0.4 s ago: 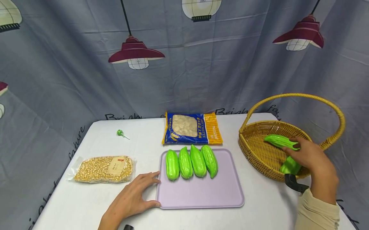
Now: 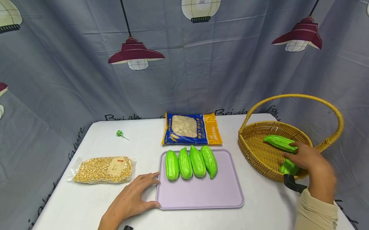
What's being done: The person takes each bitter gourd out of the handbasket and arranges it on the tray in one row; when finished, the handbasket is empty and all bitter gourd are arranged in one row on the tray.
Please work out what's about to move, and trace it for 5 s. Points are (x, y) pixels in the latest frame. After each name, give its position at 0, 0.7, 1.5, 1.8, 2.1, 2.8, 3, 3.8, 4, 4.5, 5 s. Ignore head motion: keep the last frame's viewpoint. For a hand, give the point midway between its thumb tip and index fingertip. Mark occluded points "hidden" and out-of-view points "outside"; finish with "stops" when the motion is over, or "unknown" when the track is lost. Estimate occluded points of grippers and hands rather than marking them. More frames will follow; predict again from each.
green bitter gourd: (289, 166) (285, 160) (277, 152) (274, 147) (269, 146) (247, 148) (241, 149) (225, 157) (223, 158) (219, 161) (217, 162)
right hand: (293, 149) (286, 153) (278, 145) (275, 140) (269, 139) (245, 141) (239, 143) (224, 150) (221, 152) (218, 154) (215, 153)

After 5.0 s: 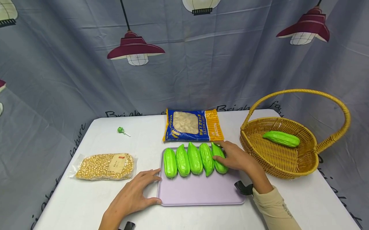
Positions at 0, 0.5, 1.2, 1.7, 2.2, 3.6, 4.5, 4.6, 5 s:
green bitter gourd: (282, 138) (282, 138) (282, 138) (282, 138) (280, 138) (276, 143) (270, 142) (268, 143) (252, 150)
right hand: (217, 150) (223, 144) (262, 131) (285, 128) (286, 131) (276, 135) (271, 134) (268, 135) (253, 142)

